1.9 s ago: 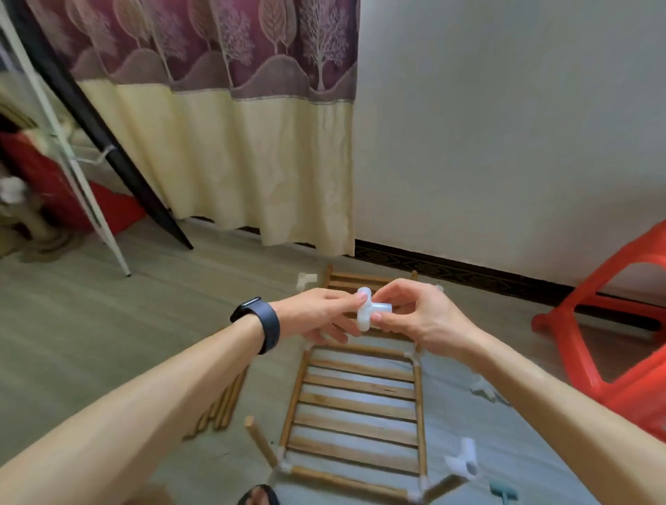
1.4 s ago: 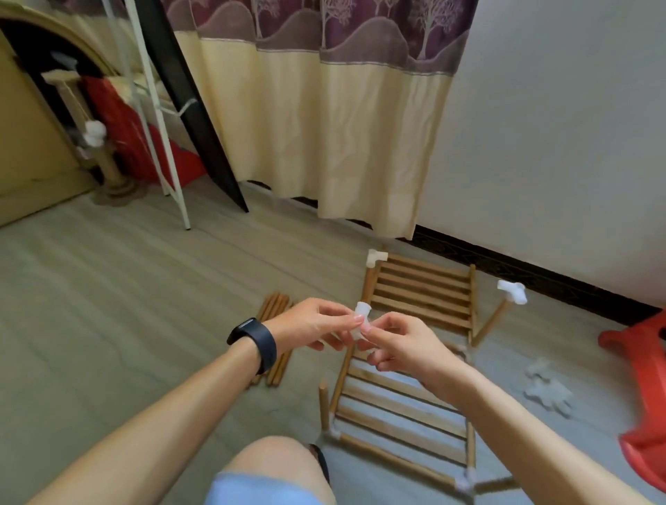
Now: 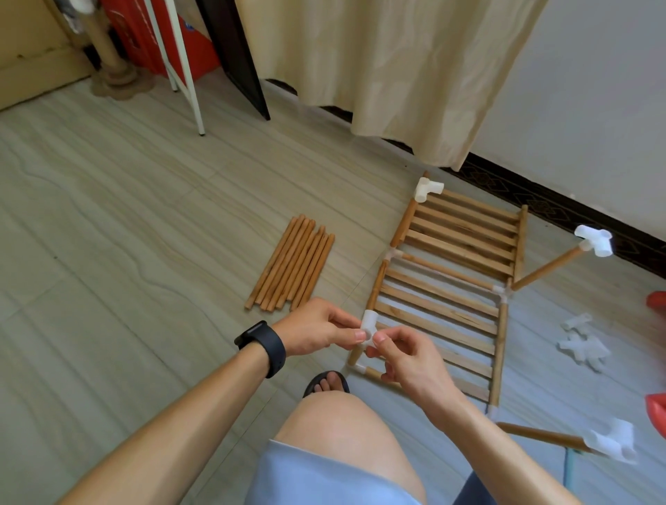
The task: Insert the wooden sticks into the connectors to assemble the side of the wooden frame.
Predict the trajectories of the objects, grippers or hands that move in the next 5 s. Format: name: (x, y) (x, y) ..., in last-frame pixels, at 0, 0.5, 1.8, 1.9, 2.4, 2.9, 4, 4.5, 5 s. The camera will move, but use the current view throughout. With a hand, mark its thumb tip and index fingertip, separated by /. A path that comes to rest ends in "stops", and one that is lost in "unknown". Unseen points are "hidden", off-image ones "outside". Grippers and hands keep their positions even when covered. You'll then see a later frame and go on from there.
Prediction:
white plastic corner connector: (368, 326) (365, 334) (378, 350) (378, 355) (380, 340) (375, 347) stops
round wooden stick: (271, 262) (271, 262) (271, 262) (271, 262) (271, 262) (271, 262) (289, 243) (399, 156) outside
left hand: (366, 332)/(368, 326) (363, 338)/(367, 335) (389, 338)/(380, 350) (390, 342)/(378, 353) (403, 325)/(386, 345) (371, 326)/(366, 299) (275, 268)/(264, 270) (356, 190)/(353, 180) (478, 253)/(484, 232)
right hand: (376, 331)/(372, 338) (372, 340)/(369, 347) (412, 400)/(404, 361) (412, 401)/(404, 360) (414, 401)/(399, 361) (414, 341)/(415, 325) (386, 336)/(395, 307) (410, 240)/(409, 259) (606, 215)/(572, 224)

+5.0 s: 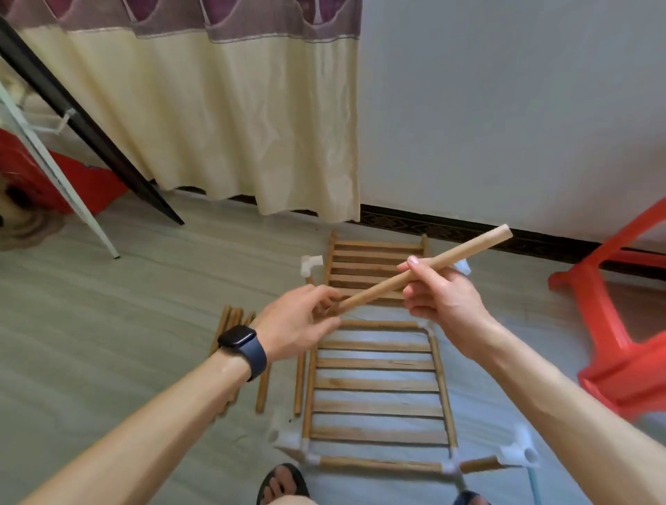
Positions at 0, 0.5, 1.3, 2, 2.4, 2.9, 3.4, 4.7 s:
white plastic corner connector: (284, 434) (292, 415) (304, 385) (303, 393) (299, 388) (297, 392) (303, 393) (333, 412)
round wooden stick: (421, 271) (484, 404) (416, 404) (428, 410) (428, 422) (411, 417) (412, 418) (410, 412)
left hand: (340, 316)/(343, 295) (324, 395)/(330, 398) (309, 366)/(314, 374) (309, 368)/(314, 382) (303, 364)/(308, 379) (303, 368)/(307, 384) (308, 367)/(306, 378) (498, 412)/(488, 396)
right hand: (411, 261)/(397, 272) (460, 395)/(454, 396) (370, 403)/(382, 395) (364, 404)/(385, 405) (355, 405)/(380, 407) (339, 404)/(358, 402) (346, 407)/(360, 395) (511, 386)/(497, 398)

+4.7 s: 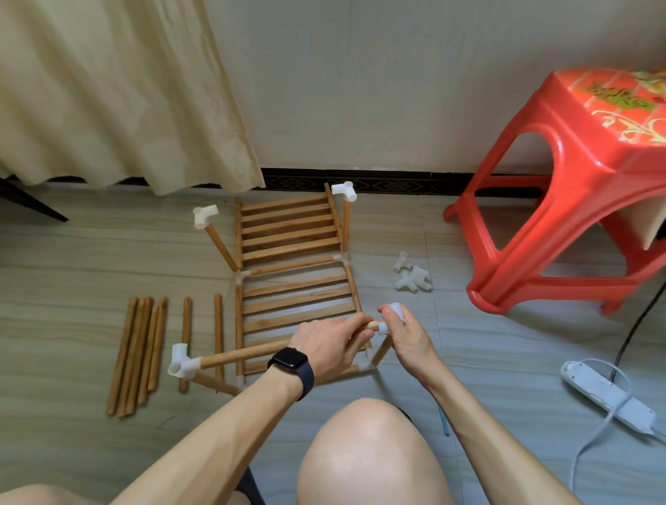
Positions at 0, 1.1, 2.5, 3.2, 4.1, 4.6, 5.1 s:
white plastic corner connector: (182, 363) (182, 363) (182, 363) (179, 350) (219, 386) (328, 192) (328, 192)
wooden rack frame with white connectors: (297, 310) (297, 310) (297, 310) (287, 318) (288, 327) (289, 332) (289, 360)
round wooden stick: (283, 346) (283, 339) (264, 337) (279, 335) (317, 334) (339, 328) (348, 268)
left hand: (371, 328)/(368, 318) (370, 320)/(359, 318) (351, 330)/(346, 312) (188, 342)/(198, 318) (226, 351)/(236, 347) (184, 300)/(175, 271) (197, 313)/(207, 304)
right hand: (383, 304)/(378, 318) (384, 298)/(378, 312) (362, 291)/(348, 310) (350, 288)/(347, 306) (367, 261)/(397, 270) (350, 302)/(352, 309) (372, 302)/(367, 283)

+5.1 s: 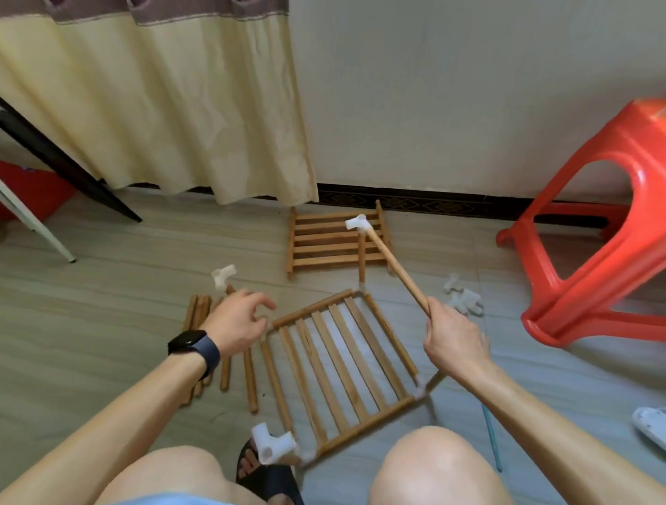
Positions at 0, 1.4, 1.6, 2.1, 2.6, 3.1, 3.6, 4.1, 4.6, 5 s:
wooden rack frame with white connectors: (338, 370) (349, 344) (346, 347) (340, 329) stops
round wooden stick: (408, 283) (326, 212) stops
round wooden stick: (188, 325) (188, 325) (188, 325) (188, 325) (188, 325) (188, 325) (188, 325) (188, 325) (186, 335) (222, 283)
left hand: (269, 313)/(277, 306) (265, 359)/(264, 350) (263, 375)/(265, 390) (264, 340)/(267, 354) (252, 328)/(269, 350) (264, 345)/(268, 358) (254, 329)/(267, 348) (193, 364)/(179, 360) (185, 368)/(180, 373) (186, 331)/(184, 319)
right hand: (435, 319)/(429, 300) (418, 332)/(416, 339) (422, 327)/(424, 339) (408, 292)/(413, 317) (421, 301)/(403, 323) (410, 328)/(413, 344) (377, 309)/(398, 288) (287, 349)/(277, 327) (295, 375)/(285, 347) (251, 303)/(269, 294)

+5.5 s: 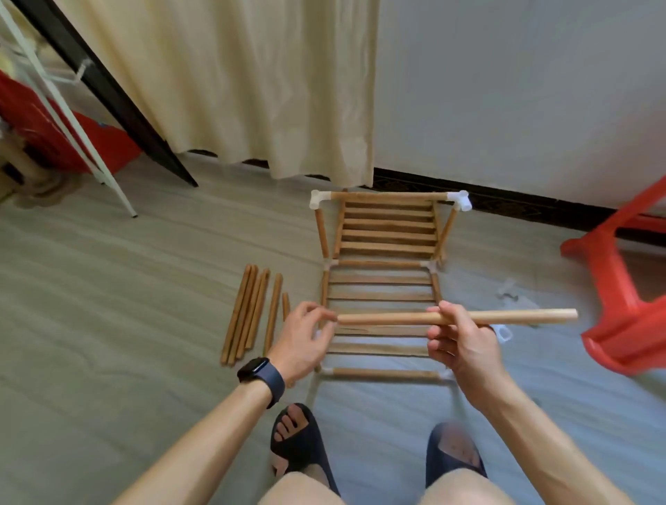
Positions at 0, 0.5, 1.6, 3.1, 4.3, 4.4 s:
wooden rack frame with white connectors: (383, 312) (383, 312) (383, 312) (383, 312) (387, 327) (387, 323)
round wooden stick: (453, 318) (435, 350) (409, 329) (400, 333) (402, 346) (402, 341)
left hand: (332, 320)/(336, 315) (310, 316)/(325, 315) (431, 320)/(428, 294) (399, 300)/(384, 277) (310, 322)/(324, 313) (310, 315)/(324, 308)
right hand: (440, 305)/(423, 312) (418, 335)/(400, 341) (527, 310)/(522, 315) (494, 315)/(496, 337) (484, 330)/(476, 329) (483, 326)/(475, 324)

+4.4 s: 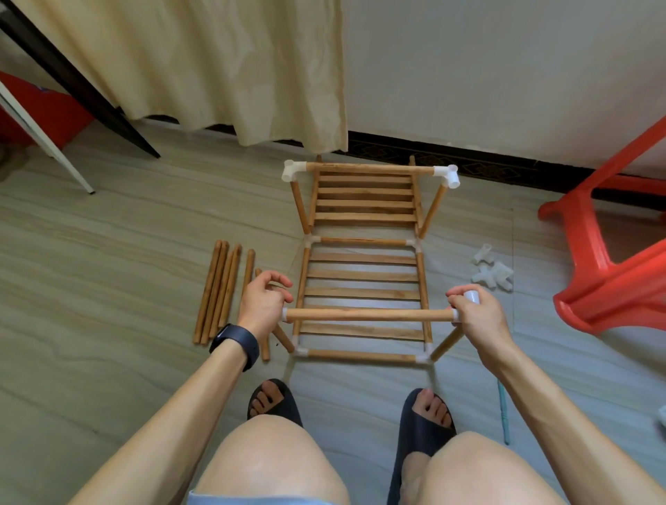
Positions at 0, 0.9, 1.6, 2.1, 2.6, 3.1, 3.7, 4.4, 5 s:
white plastic corner connector: (448, 175) (448, 175) (447, 166) (440, 168) (442, 169) (440, 171) (436, 191) stops
wooden rack frame with white connectors: (363, 295) (363, 296) (364, 281) (365, 286) (365, 285) (366, 286) (365, 276) (389, 258) (389, 258)
round wooden stick: (370, 314) (370, 317) (373, 333) (373, 333) (373, 333) (373, 333) hidden hidden hidden
slatted wooden shelf panel: (365, 194) (365, 194) (365, 194) (365, 194) (365, 194) (365, 194) (365, 194) (367, 194) (399, 169)
left hand: (275, 292)/(289, 284) (276, 293)/(286, 282) (300, 178)/(280, 149) (301, 179)/(293, 167) (308, 187)/(288, 161) (302, 200)/(284, 162) (369, 169)/(356, 147) (443, 172)/(431, 155) (445, 174)/(430, 159)
right hand: (453, 296)/(445, 294) (454, 294)/(447, 295) (428, 189)/(462, 153) (441, 185)/(448, 169) (437, 190)/(456, 153) (435, 202)/(453, 160) (454, 181)/(446, 190) (418, 223)/(422, 227) (441, 160)/(432, 180)

